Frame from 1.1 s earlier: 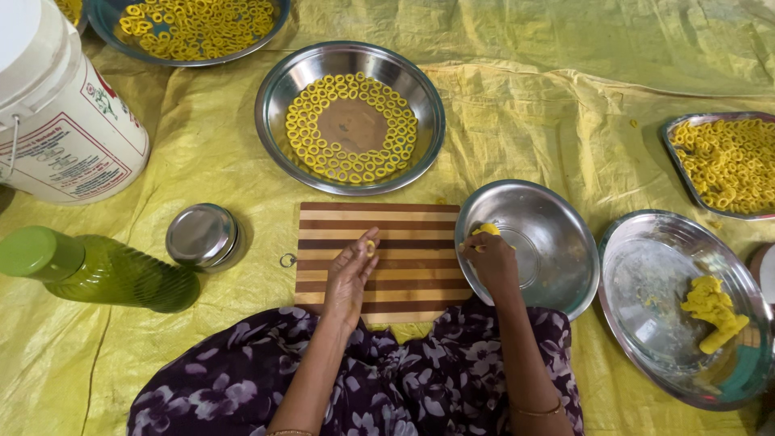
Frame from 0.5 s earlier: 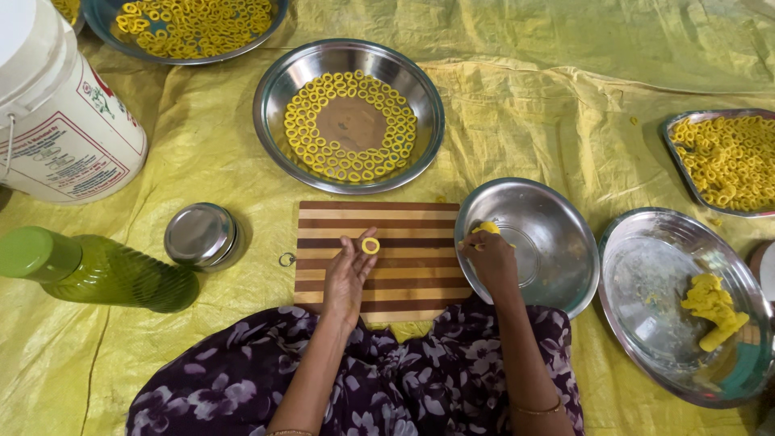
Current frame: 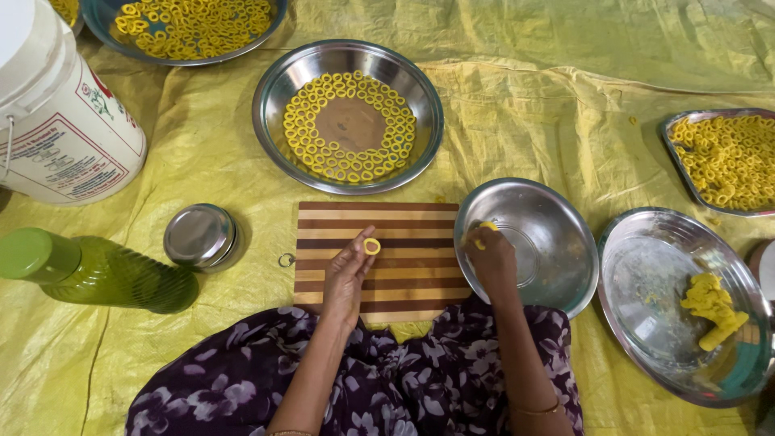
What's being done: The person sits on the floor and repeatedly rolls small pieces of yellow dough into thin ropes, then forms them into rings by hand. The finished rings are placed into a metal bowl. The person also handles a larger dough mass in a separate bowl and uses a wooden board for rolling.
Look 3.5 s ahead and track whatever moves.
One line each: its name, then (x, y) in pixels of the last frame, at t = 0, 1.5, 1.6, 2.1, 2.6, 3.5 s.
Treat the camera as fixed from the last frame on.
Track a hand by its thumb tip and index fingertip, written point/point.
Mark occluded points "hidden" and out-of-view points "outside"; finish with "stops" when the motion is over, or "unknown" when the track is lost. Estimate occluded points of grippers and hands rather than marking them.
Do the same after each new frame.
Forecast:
small yellow dough ring: (372, 246) hidden (396, 263) (386, 265) (359, 166) hidden
left hand: (362, 243)/(373, 246) (397, 268)/(393, 263) (394, 272)/(390, 266) (333, 251)/(329, 244) (336, 250)/(336, 243) (334, 249)/(338, 241)
right hand: (464, 241)/(470, 232) (398, 278)/(390, 264) (396, 277)/(388, 262) (393, 274)/(384, 259) (361, 172)/(358, 162) (348, 146)/(325, 125)

